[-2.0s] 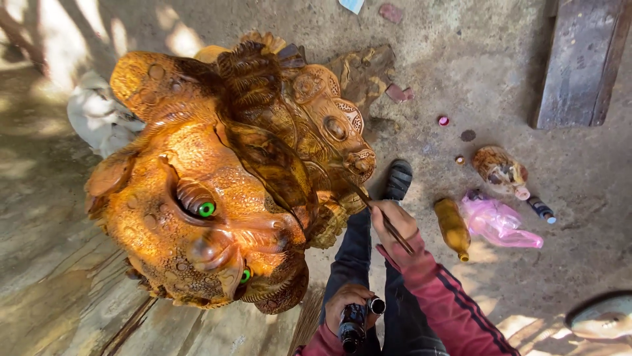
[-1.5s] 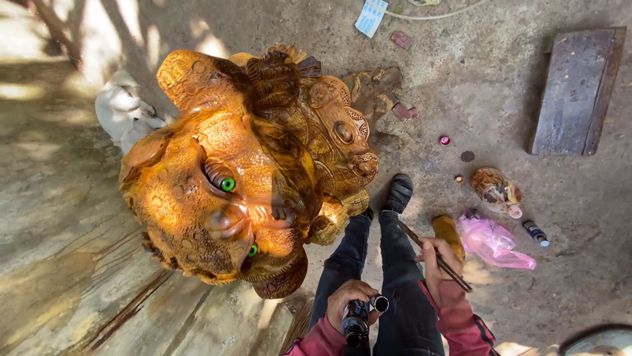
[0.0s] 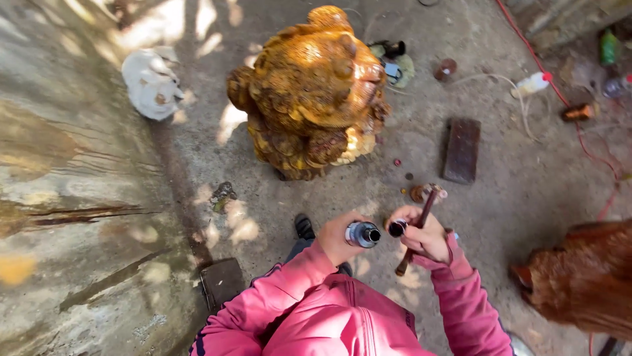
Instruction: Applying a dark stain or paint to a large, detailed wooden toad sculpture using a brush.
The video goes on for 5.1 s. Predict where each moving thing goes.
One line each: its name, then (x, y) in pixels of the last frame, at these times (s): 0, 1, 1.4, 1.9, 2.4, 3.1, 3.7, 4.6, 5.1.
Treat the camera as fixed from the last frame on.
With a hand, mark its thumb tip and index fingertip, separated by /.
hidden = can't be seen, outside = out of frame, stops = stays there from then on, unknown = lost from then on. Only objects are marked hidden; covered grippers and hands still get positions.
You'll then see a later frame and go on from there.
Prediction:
brown-handled paintbrush: (418, 229) (456, 339) (417, 321) (411, 343) outside outside outside outside outside
small dark labeled stain bottle: (361, 234) (394, 327) (391, 332) (382, 345) outside outside outside outside outside
small black bottle cap with white top: (397, 228) (422, 337) (414, 349) outside outside outside outside hidden hidden
left hand: (373, 246)/(367, 223) (395, 351)/(389, 325) (386, 350)/(383, 320) outside/(375, 340) outside outside outside outside outside/(450, 349)
right hand: (404, 228)/(392, 221) (418, 350)/(426, 327) (408, 325)/(418, 330) (395, 342)/(398, 339) outside outside outside outside outside

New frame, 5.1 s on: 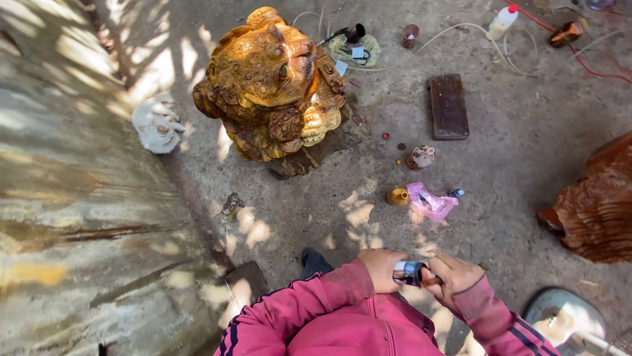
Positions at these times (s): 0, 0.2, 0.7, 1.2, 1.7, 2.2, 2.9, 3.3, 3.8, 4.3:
brown-handled paintbrush: (439, 278) (430, 258) (441, 210) (352, 108) (307, 70) (312, 69) (421, 139) (454, 170) (478, 96) outside
small dark labeled stain bottle: (408, 273) (405, 261) (363, 215) (302, 166) (277, 171) (283, 161) (312, 129) (347, 79) (377, 20) outside
small black bottle cap with white top: hidden hidden (376, 215) (312, 164) (285, 167) (292, 158) (319, 129) (352, 80) (384, 20) outside
left hand: (400, 287)/(406, 267) (403, 276)/(402, 252) (372, 226)/(365, 207) (314, 173)/(303, 158) (290, 172)/(278, 164) (295, 163)/(283, 157) (317, 133)/(311, 126) (360, 84)/(354, 74) (391, 23)/(382, 14) outside
right hand: (424, 272)/(438, 280) (416, 260)/(431, 261) (430, 202)/(433, 212) (342, 106)/(343, 105) (301, 67)/(299, 66) (305, 66)/(305, 68) (416, 133)/(414, 141) (457, 165)/(449, 164) (473, 90)/(473, 98) outside

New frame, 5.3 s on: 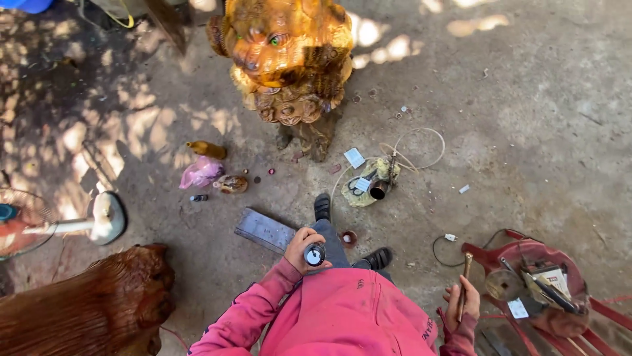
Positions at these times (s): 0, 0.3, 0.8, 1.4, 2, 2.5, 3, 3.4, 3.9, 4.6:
brown-handled paintbrush: (463, 287) (438, 270) (448, 279) (443, 278) (425, 261) (433, 271) (425, 244) (345, 134) (315, 97) (330, 111)
small dark labeled stain bottle: (314, 254) (297, 268) (305, 282) (308, 284) (294, 282) (300, 282) (307, 248) (280, 203) stops
small black bottle cap with white top: (313, 257) (296, 271) (304, 285) (308, 288) (293, 285) (301, 285) (309, 253) (283, 207) (276, 207) (276, 205)
left hand: (332, 264)/(324, 242) (316, 272)/(307, 254) (325, 285)/(313, 267) (328, 287)/(315, 270) (313, 281)/(299, 267) (319, 282)/(306, 268) (322, 250)/(312, 237) (292, 201)/(285, 192) stops
right hand: (457, 287)/(463, 276) (431, 272)/(436, 259) (440, 278)/(445, 265) (437, 278)/(440, 265) (420, 260)/(421, 254) (431, 268)/(430, 264) (423, 242)/(422, 241) (342, 130)/(340, 138) (313, 91)/(310, 94) (326, 104)/(329, 108)

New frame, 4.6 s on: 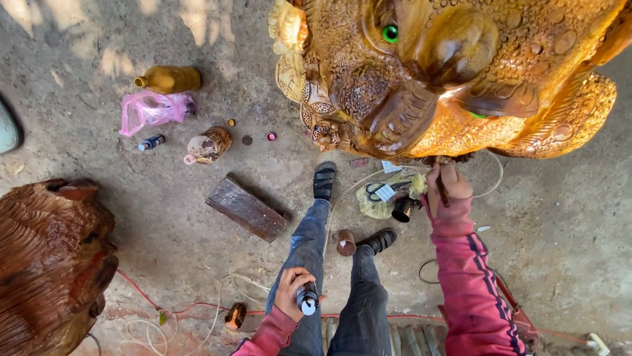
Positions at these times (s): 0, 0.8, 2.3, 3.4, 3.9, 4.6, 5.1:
brown-handled paintbrush: (440, 186) (434, 163) (419, 165) (368, 152) (413, 171) (448, 175) (455, 334)
small dark labeled stain bottle: (306, 297) (310, 294) (306, 290) (312, 292) (313, 292) (317, 297) outside
small black bottle cap with white top: (308, 307) (311, 304) (308, 299) (314, 300) (315, 301) (318, 305) outside
left hand: (325, 296)/(315, 281) (329, 291)/(318, 276) (325, 289)/(315, 275) (331, 289)/(320, 274) (333, 290)/(322, 275) (337, 297)/(327, 281) outside/(357, 347)
right hand: (436, 166)/(442, 179) (414, 149)/(417, 152) (403, 158)/(414, 175) (377, 133)/(367, 138) (398, 158)/(403, 160) (444, 174)/(446, 177) (450, 328)/(449, 331)

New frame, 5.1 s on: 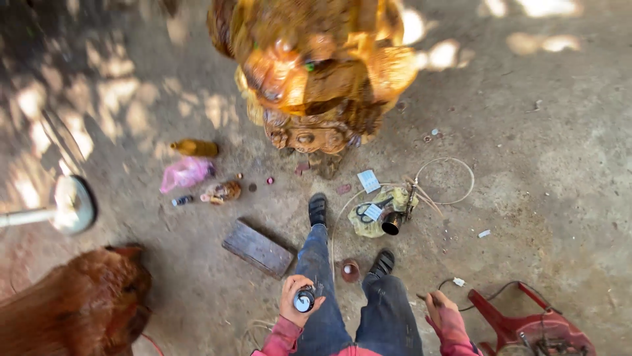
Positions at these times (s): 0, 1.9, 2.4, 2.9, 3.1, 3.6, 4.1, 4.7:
brown-handled paintbrush: (433, 301) hidden hidden outside outside outside outside outside
small dark labeled stain bottle: (304, 299) (480, 236) (572, 177) (628, 116) outside outside (559, 88) (574, 40)
small black bottle cap with white top: (303, 303) (483, 234) (578, 175) (629, 113) outside outside (563, 92) (581, 42)
left hand: (324, 294)/(313, 283) (500, 240)/(485, 224) (596, 177)/(575, 162) outside/(631, 98) outside outside/(625, 110) (560, 65)/(536, 80) (565, 19)/(546, 38)

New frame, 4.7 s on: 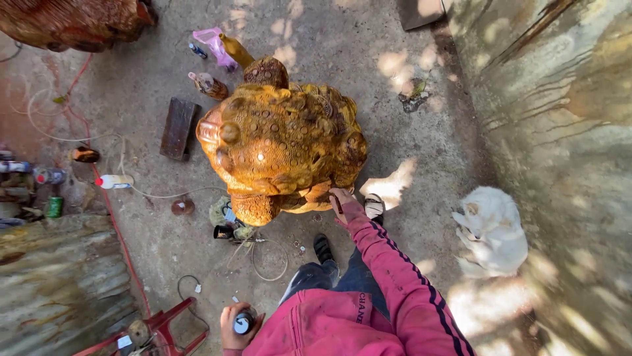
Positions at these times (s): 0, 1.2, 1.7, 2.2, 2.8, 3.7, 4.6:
brown-handled paintbrush: (336, 198) (353, 194) (389, 192) (393, 194) (373, 232) (289, 277) (227, 286)
small dark labeled stain bottle: (244, 320) (277, 303) (284, 291) (292, 306) outside outside (75, 349)
small black bottle cap with white top: (241, 324) (274, 308) (281, 297) (292, 309) outside outside (74, 346)
left hand: (265, 315)/(250, 306) (298, 296)/(282, 286) (304, 284)/(288, 276) (308, 291)/(291, 290) outside outside (85, 339)/(76, 336)
right hand: (330, 196)/(330, 189) (352, 203)/(344, 208) (385, 193)/(379, 193) (384, 192)/(386, 192) (356, 232)/(366, 228) (292, 288)/(286, 274) (220, 297)/(224, 284)

